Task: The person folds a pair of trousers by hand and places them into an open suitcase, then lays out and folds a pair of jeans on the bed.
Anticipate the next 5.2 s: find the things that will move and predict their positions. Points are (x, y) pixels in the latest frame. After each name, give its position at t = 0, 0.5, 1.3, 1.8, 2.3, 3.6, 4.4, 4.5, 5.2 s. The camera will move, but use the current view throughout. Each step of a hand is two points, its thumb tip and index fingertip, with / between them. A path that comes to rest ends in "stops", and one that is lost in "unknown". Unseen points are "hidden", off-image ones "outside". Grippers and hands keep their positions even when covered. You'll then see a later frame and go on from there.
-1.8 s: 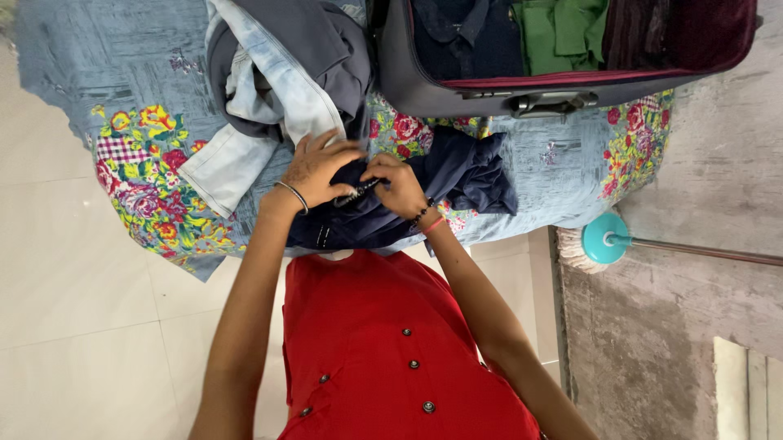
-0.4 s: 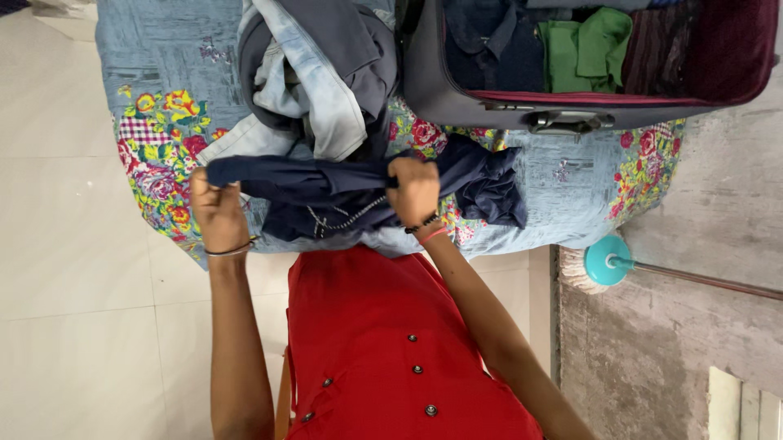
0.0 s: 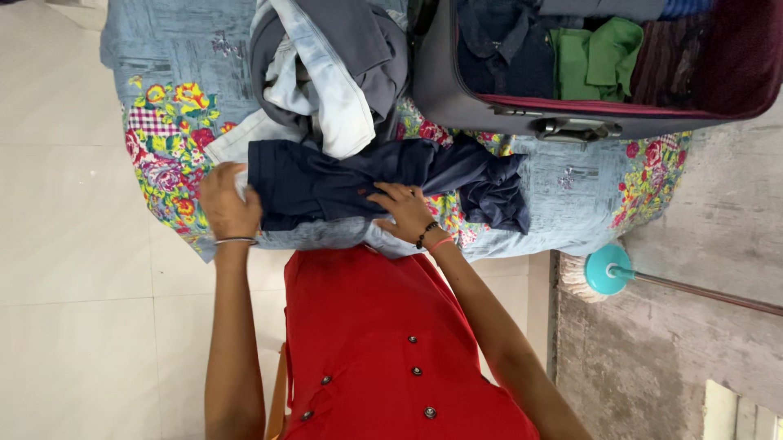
navy blue trousers: (373, 178) (367, 183) (369, 152) (366, 125) (374, 145) (410, 119) (451, 98) (454, 97) (477, 91)
left hand: (249, 188)/(241, 167) (313, 207)/(309, 197) (262, 40)/(267, 30) (439, 163)/(458, 135) (406, 75)/(407, 64) outside (496, 33)/(468, 19) (499, 40)/(468, 24) (618, 83)/(578, 84)
right hand: (379, 223)/(372, 198) (379, 195)/(379, 193) (456, 177)/(472, 175) (452, 167)/(459, 156) (504, 202)/(508, 194) (563, 184)/(577, 187) (718, 117)/(722, 112) (719, 115)/(732, 103) (740, 130)/(746, 129)

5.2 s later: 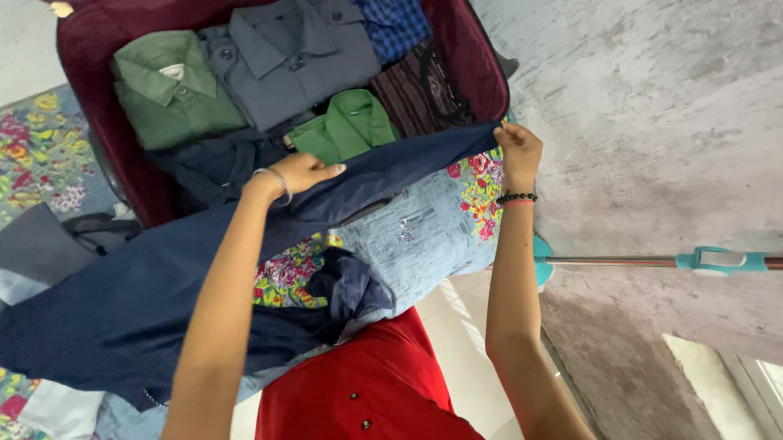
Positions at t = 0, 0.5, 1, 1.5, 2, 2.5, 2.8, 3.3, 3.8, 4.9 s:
navy blue trousers: (196, 269) (245, 264) (338, 211) (343, 205) (270, 240) (235, 261) (182, 287) (177, 322) (181, 332) (198, 323)
left hand: (343, 168)/(324, 174) (439, 80)/(443, 115) (489, 85)/(484, 117) (466, 102)/(447, 85) (451, 88)/(456, 85) (365, 167)/(366, 153) (254, 270)/(251, 255) (166, 392)/(129, 402) (143, 422)/(141, 412) (110, 365)/(93, 362)
right hand: (497, 130)/(501, 125) (514, 94)/(507, 91) (517, 105)/(513, 99) (504, 129)/(504, 120) (488, 136)/(500, 123) (512, 130)/(520, 113) (468, 151)/(479, 129) (304, 318)/(296, 310) (304, 340)/(290, 319) (226, 357)/(211, 340)

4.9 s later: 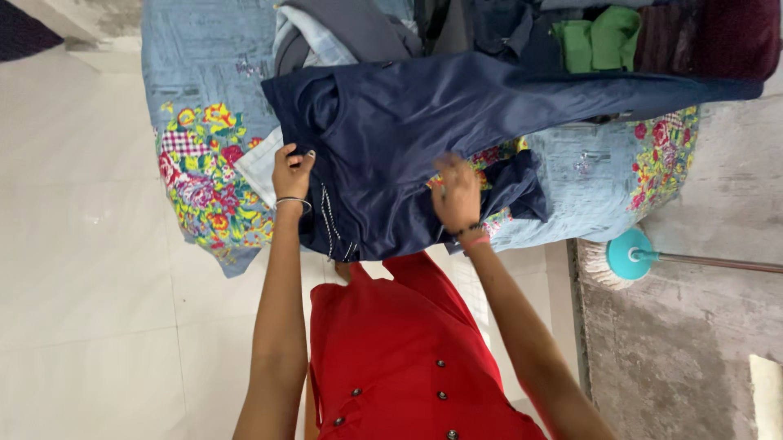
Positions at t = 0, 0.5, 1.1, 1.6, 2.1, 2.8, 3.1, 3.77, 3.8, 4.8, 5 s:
navy blue trousers: (422, 147) (413, 127) (416, 116) (414, 136) (417, 144) (461, 123) (482, 114) (557, 110) (563, 109) (530, 120) (518, 120)
left hand: (312, 155)/(294, 148) (271, 91)/(267, 99) (297, 193)/(302, 188) (326, 219)/(306, 212) (273, 229)/(258, 220) (468, 206)/(476, 194) (477, 207)/(476, 194) (529, 204)/(533, 184) (530, 202)/(534, 183) (537, 199)/(536, 197) (534, 198)/(533, 196)
right hand: (435, 184)/(436, 162) (483, 53)/(488, 57) (449, 145)/(448, 138) (446, 217)/(443, 209) (458, 222)/(457, 212) (532, 207)/(559, 186) (609, 184)/(613, 172) (715, 178)/(721, 159) (723, 176)/(729, 158) (573, 194)/(568, 179) (570, 202)/(567, 186)

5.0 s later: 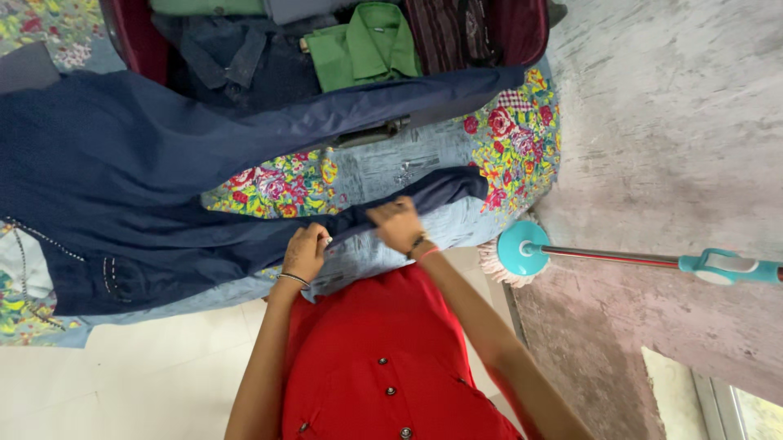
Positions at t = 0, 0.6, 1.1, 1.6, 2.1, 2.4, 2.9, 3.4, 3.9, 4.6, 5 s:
navy blue trousers: (190, 196) (201, 197) (203, 209) (211, 215) (211, 206) (200, 211) (190, 217) (194, 216) (196, 215) (164, 212) (151, 221)
left hand: (327, 240)/(325, 238) (329, 253)/(329, 251) (366, 248)/(363, 239) (366, 252)/(365, 238) (289, 262)/(290, 259) (193, 296)/(190, 291) (104, 293)/(70, 284) (82, 300)/(76, 304) (65, 326)/(63, 330) (20, 236)/(43, 216) (6, 254)/(64, 233)
right hand: (379, 229)/(370, 213) (504, 163)/(495, 158) (498, 190)/(499, 181) (492, 161)/(496, 165) (393, 244)/(389, 222) (413, 230)/(416, 213) (248, 301)/(232, 290) (232, 295)/(232, 291) (231, 318)/(233, 318) outside outside

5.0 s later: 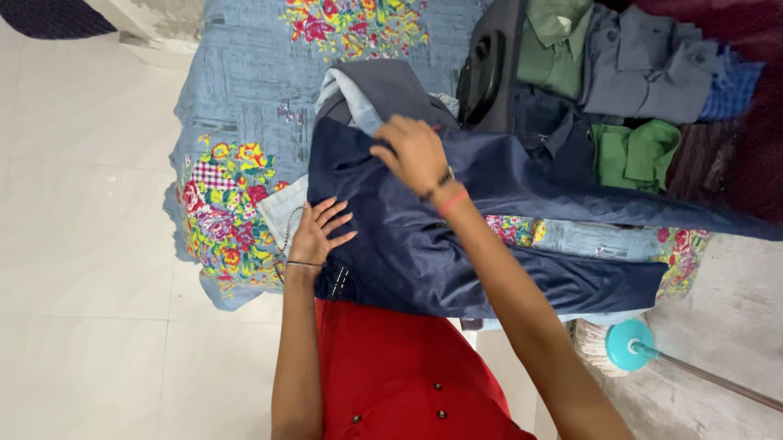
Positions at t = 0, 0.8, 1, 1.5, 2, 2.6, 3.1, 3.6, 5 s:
navy blue trousers: (447, 232) (464, 276) (458, 277) (449, 274) (456, 288) (465, 276) (456, 279) (477, 269) (482, 270)
left hand: (305, 205)/(335, 202) (324, 255)/(310, 218) (308, 260)/(298, 232) (282, 283)/(273, 278) (319, 289)/(318, 287) (311, 266)/(315, 263) (333, 297)/(336, 286) (354, 294)/(358, 286) (509, 320)/(513, 305)
right hand: (372, 158)/(379, 147) (368, 307)/(357, 296) (370, 315)/(351, 300) (332, 333)/(317, 310) (357, 275)/(355, 251) (341, 331)/(331, 305) (426, 314)/(425, 291) (515, 276)/(513, 269) (638, 278)/(619, 281)

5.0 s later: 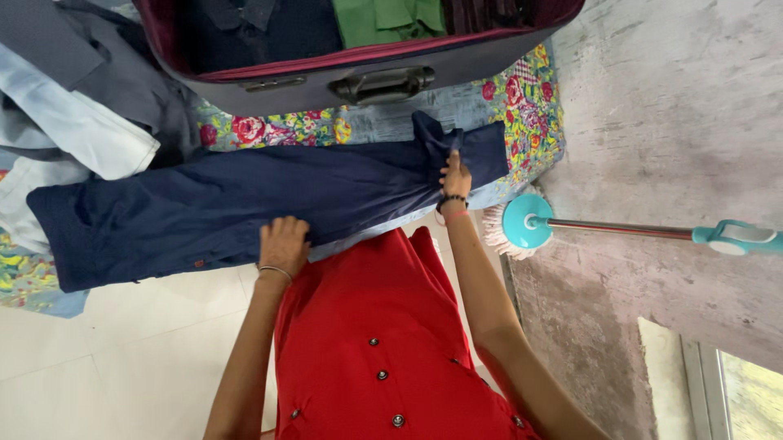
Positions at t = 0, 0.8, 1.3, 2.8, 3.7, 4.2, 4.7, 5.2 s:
navy blue trousers: (263, 202) (275, 206) (282, 204) (277, 194) (253, 202) (232, 211) (237, 215) (184, 223)
left hand: (304, 244)/(302, 227) (342, 232)/(342, 223) (340, 240)/(339, 227) (317, 228)/(325, 210) (109, 278)/(126, 243) (77, 286)/(44, 256) (74, 256)/(43, 239) outside
right hand: (454, 152)/(446, 163) (488, 169)/(486, 165) (486, 169)/(491, 170) (403, 204)/(403, 190) (253, 270)/(227, 253) (221, 271)/(209, 262) (214, 277)/(208, 265) (193, 286)/(175, 265)

